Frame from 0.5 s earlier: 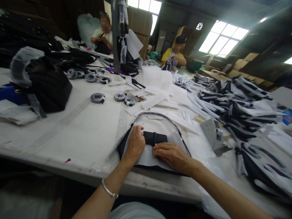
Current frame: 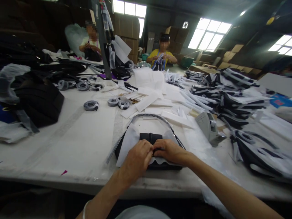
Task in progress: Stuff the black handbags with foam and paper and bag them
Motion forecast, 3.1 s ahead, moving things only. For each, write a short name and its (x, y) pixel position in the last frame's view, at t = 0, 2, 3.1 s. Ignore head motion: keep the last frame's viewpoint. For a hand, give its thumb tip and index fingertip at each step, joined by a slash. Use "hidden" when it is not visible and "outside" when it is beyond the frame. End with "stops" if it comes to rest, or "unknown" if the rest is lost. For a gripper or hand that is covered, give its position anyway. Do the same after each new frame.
left hand: (150, 151)/(154, 151) (150, 163)/(159, 158) (147, 166)/(161, 160)

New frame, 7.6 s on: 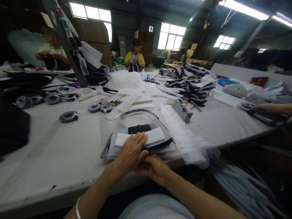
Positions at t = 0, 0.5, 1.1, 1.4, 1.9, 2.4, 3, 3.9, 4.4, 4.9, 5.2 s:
black handbag with white paper cover: (139, 134) (139, 134) (139, 135) (139, 136) (140, 132) (137, 129) (134, 124) (133, 122) (141, 131) (141, 127) (142, 128)
white rectangular foam pad: (140, 137) (140, 139) (140, 141) (140, 141) (140, 132) (133, 130) (118, 129) (117, 127) (140, 135) (141, 131) (142, 132)
long white foam roll: (120, 158) (114, 157) (116, 161) (118, 162) (116, 155) (114, 149) (134, 132) (134, 128) (141, 148) (141, 144) (143, 144)
left hand: (145, 150)/(148, 137) (145, 151)/(148, 140) (141, 154)/(147, 143) (140, 152)/(147, 142) (139, 143)/(147, 134) (138, 141)/(143, 130) (125, 135)/(131, 123) (131, 129)/(131, 120) (144, 145)/(147, 138) (147, 141)/(152, 134) (147, 141)/(152, 134)
right hand: (141, 158)/(138, 159) (148, 151)/(147, 154) (152, 156)/(150, 160) (155, 152)/(143, 145) (153, 146)/(145, 133) (147, 135)/(144, 132) (171, 124)/(171, 116) (142, 150)/(141, 134) (153, 123)/(152, 125) unknown

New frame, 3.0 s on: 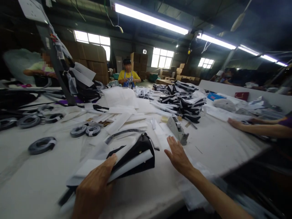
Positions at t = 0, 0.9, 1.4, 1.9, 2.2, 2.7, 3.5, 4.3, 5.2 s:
black handbag with white paper cover: (121, 157) (120, 156) (131, 164) (131, 159) (131, 160) (132, 160) (132, 160) stops
white rectangular foam pad: (98, 168) (97, 166) (129, 172) (131, 165) (131, 166) (131, 166) (132, 167) stops
long white foam roll: (120, 171) (120, 165) (129, 194) (130, 186) (132, 186) (133, 187) (134, 187) (132, 188) (106, 197)
clear plastic strip: hidden hidden (144, 147) (142, 144) (141, 143) (142, 138) (140, 146) (146, 142) (143, 165)
left hand: (107, 175)/(116, 157) (116, 166)/(117, 153) (132, 188)/(138, 174) (137, 180)/(143, 168) (137, 181)/(144, 169) (134, 179)/(143, 167) (135, 179)/(142, 167) (136, 180)/(142, 168) (138, 185)/(145, 172)
right hand: (166, 150)/(166, 139) (131, 191)/(131, 165) (145, 153)/(144, 154) unknown

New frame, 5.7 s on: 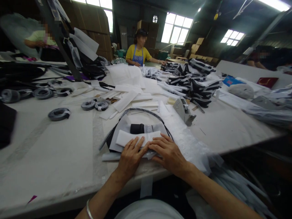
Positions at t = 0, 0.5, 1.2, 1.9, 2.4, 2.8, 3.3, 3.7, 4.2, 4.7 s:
long white foam roll: (116, 157) (117, 158) (117, 157) (119, 157) (119, 157) (120, 157) (121, 155) (122, 154) (121, 154) (157, 145)
clear plastic strip: (149, 137) (148, 135) (149, 136) (154, 166) (153, 158) (153, 151) (150, 142) (150, 143) (149, 138) (150, 138)
left hand: (142, 151)/(150, 143) (146, 153)/(150, 141) (146, 151)/(152, 144) (146, 152)/(154, 146) (147, 153)/(151, 143) (148, 151)/(151, 149) (148, 153)/(150, 149) (149, 151)/(152, 145) stops
right hand: (152, 154)/(148, 148) (154, 150)/(149, 145) (158, 153)/(152, 148) (158, 170)/(152, 171) (158, 160)/(151, 159) (159, 153)/(151, 152) (149, 138)/(151, 140) (148, 139)/(152, 139) (151, 129)/(154, 129) (188, 109)/(190, 112)

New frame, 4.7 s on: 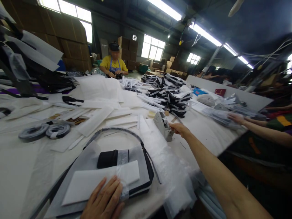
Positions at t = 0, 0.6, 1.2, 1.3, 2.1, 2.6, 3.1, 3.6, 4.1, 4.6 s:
black handbag with white paper cover: (109, 169) (107, 170) (106, 172) (106, 171) (107, 172) (104, 178) (104, 176) (103, 177) (111, 167) (112, 168)
white rectangular foam pad: (102, 181) (103, 182) (106, 180) (106, 180) (107, 181) (101, 187) (102, 183) (103, 183) (111, 174) (114, 174)
long white foam roll: (132, 186) (128, 194) outside outside outside outside outside outside (107, 196) hidden
clear plastic strip: (123, 176) (122, 178) (122, 183) (121, 184) (121, 182) (122, 180) (120, 163) (123, 164) (126, 166) (129, 167)
piece of clear tape: (169, 125) (174, 137) (117, 173) (117, 176) hidden hidden hidden hidden hidden hidden
left hand: (119, 200)/(124, 187) (119, 200)/(124, 187) (118, 203)/(123, 187) (119, 203)/(123, 187) (119, 205)/(123, 188) (120, 205)/(123, 188) (120, 205)/(124, 188) (109, 218)/(119, 198) (83, 197)/(91, 186) (79, 209)/(93, 190)
right hand: (168, 124)/(170, 128) (175, 136)/(177, 139) (124, 180)/(125, 178) (123, 181)/(121, 178) (122, 164)/(119, 140) (89, 159)/(94, 158) (75, 152)/(87, 155) (103, 172)/(104, 163) (107, 170)/(107, 159) (103, 194)/(92, 187)

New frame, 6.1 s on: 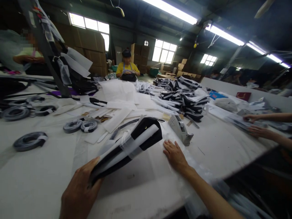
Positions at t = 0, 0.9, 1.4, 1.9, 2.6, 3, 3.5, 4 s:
black handbag with white paper cover: (125, 146) (131, 156) (133, 162) (132, 162) (131, 163) (132, 164) stops
white rectangular foam pad: (116, 145) (130, 155) (137, 168) (135, 167) (135, 169) (136, 169) stops
long white foam roll: (125, 150) (139, 168) (138, 185) (135, 185) (135, 186) (136, 187) (126, 189) (139, 189)
clear plastic strip: (130, 146) (141, 156) (146, 170) stops
clear plastic strip: (168, 143) (134, 192) (133, 140) (120, 140) (121, 154) (122, 178) (121, 195) (126, 193)
left hand: (101, 171)/(99, 159) (105, 181)/(112, 169) (115, 190)/(121, 180) (116, 190)/(122, 181) (117, 189)/(124, 179) (117, 189)/(124, 181) (116, 189)/(122, 180) (117, 192)/(126, 179)
right hand: (165, 148)/(162, 144) (119, 212)/(113, 198) (135, 142)/(137, 136) (123, 138)/(123, 137) (126, 159)/(129, 157) (142, 181)/(143, 179) (124, 186)/(121, 193) outside

